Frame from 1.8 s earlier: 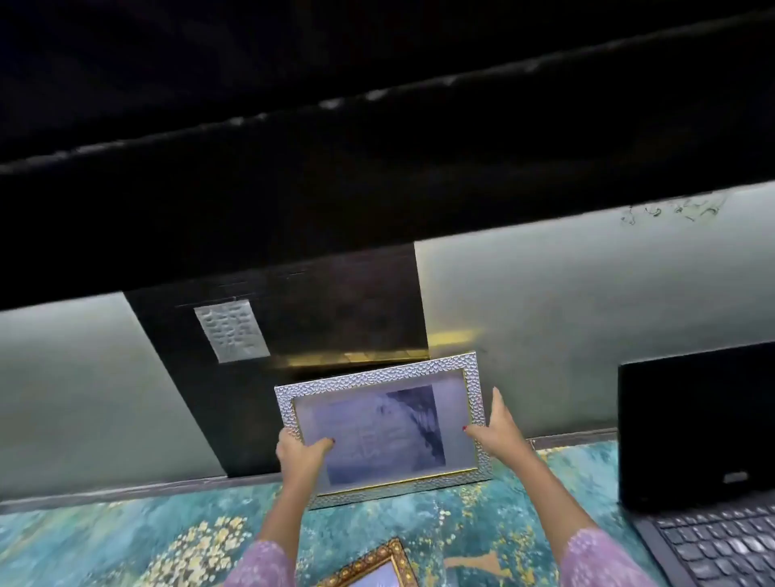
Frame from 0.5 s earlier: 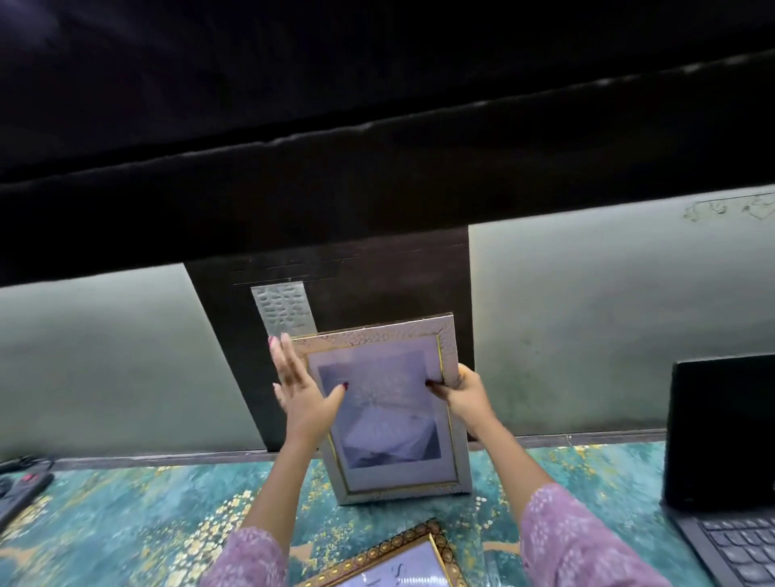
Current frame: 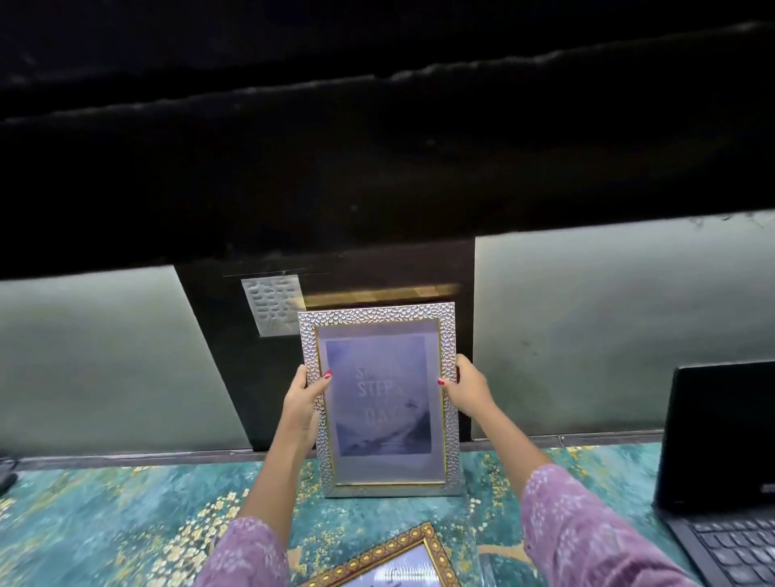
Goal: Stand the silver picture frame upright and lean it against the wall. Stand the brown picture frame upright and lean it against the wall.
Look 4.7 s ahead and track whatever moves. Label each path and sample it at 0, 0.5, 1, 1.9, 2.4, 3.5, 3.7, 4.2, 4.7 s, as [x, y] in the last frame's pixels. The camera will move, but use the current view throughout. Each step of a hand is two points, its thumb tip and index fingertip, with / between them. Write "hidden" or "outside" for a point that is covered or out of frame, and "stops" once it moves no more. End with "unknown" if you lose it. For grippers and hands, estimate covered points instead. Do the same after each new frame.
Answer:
large silver picture frame: [381, 402] [354, 393] stops
brown "Success" picture frame: [397, 570] [397, 570] outside [494, 468] [505, 425] [503, 420] stops
left hand: [333, 377]/[330, 364] [318, 420]/[301, 396] outside [436, 503]/[443, 496] [494, 462]/[444, 424] [507, 419]/[453, 404] [505, 422]/[448, 405] [497, 417]/[454, 401] outside/[521, 581]
right hand: [441, 380]/[443, 368] [415, 405]/[425, 395] outside [526, 482]/[528, 473] [543, 421]/[543, 408] [540, 437]/[560, 376] [532, 436]/[558, 377] [536, 429]/[558, 374] outside

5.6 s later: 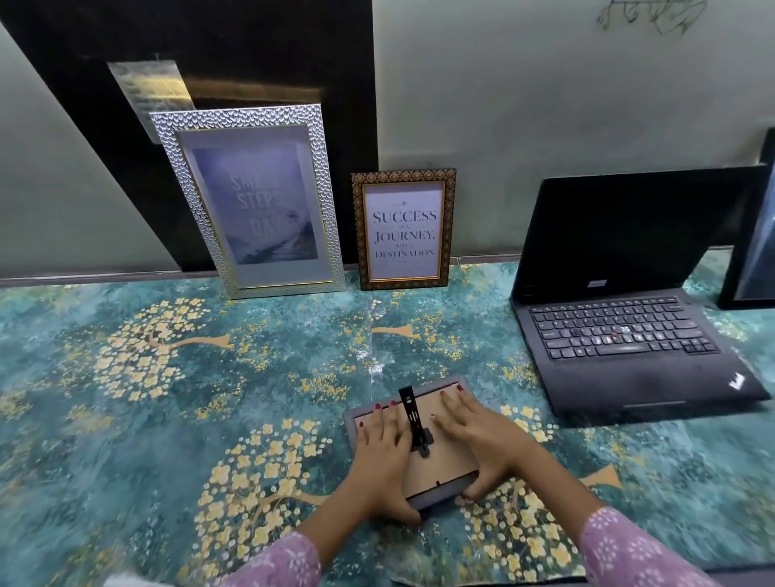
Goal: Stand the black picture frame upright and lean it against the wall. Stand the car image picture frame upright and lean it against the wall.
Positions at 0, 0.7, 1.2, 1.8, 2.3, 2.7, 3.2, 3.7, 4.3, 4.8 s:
dark "Great Things" picture frame: [419, 448] [397, 348] [397, 358] [392, 347] [392, 347] [392, 347] [392, 347] hidden hidden hidden
black car picture frame: [754, 236] [754, 236] [754, 236] [754, 236] [754, 236] [754, 236] [754, 236] [754, 236] outside outside
left hand: [422, 517]/[406, 413] [349, 327]/[344, 317] [337, 328]/[345, 327] [332, 327]/[315, 309] [525, 352]/[540, 327] outside outside outside outside outside
right hand: [461, 495]/[432, 410] [436, 317]/[453, 294] [438, 334]/[439, 328] [471, 335]/[484, 316] [622, 344]/[639, 324] outside outside outside outside outside

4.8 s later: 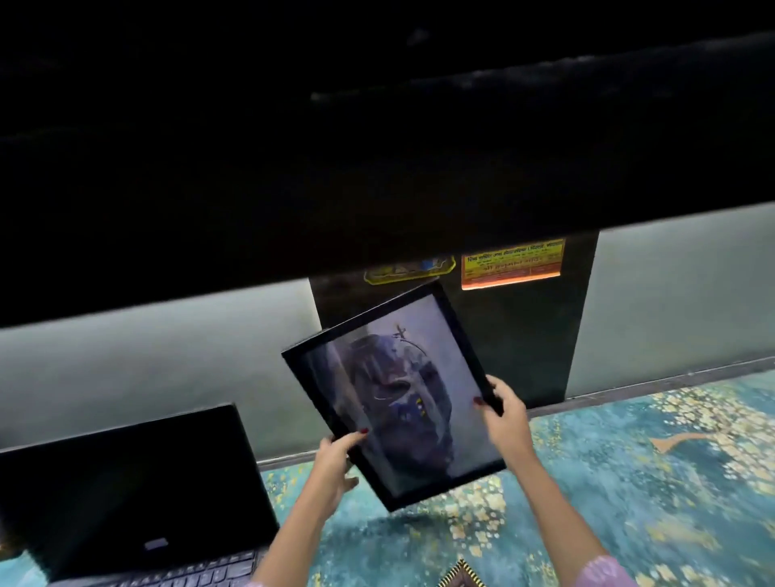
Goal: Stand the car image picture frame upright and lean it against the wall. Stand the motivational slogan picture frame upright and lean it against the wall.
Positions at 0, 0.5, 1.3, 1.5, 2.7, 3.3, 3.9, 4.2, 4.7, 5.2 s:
black car picture frame: [397, 397] [423, 421] [414, 409] [414, 407] [411, 427] stops
"Stay Focused" slogan picture frame: [461, 577] [461, 577] [461, 577] [461, 577] [432, 529] outside [460, 526] [461, 525] [460, 528] [451, 553]
left hand: [365, 439]/[357, 434] [356, 428]/[336, 415] [367, 413]/[321, 382] [356, 418]/[312, 386] [367, 559]/[376, 542] [408, 551]/[418, 538] [420, 550]/[421, 540] [420, 564]/[422, 553] [410, 557]/[416, 555] [393, 575]/[403, 572]
right hand: [478, 403]/[478, 381] [451, 367]/[427, 360] [452, 378]/[443, 344] [463, 429]/[456, 403] [490, 564]/[500, 533] outside/[490, 563] [499, 558]/[498, 539] [498, 560]/[497, 540] [499, 576]/[499, 556] outside

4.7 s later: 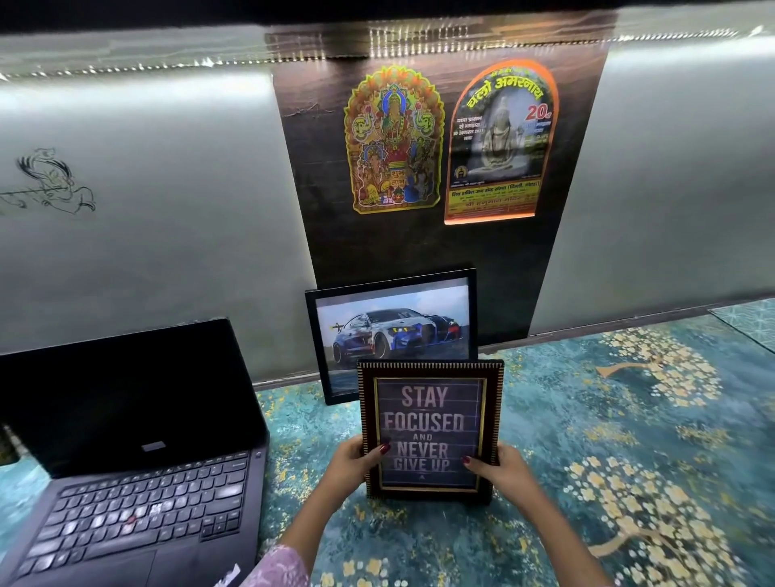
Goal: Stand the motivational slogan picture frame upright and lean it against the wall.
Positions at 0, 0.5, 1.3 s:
"Stay Focused" slogan picture frame: [430, 430] [420, 450] [420, 448]
left hand: [387, 445]/[393, 444] [373, 458]/[380, 457] [357, 460]/[357, 447]
right hand: [460, 460]/[461, 447] [454, 493]/[455, 478] [455, 495]/[467, 479]

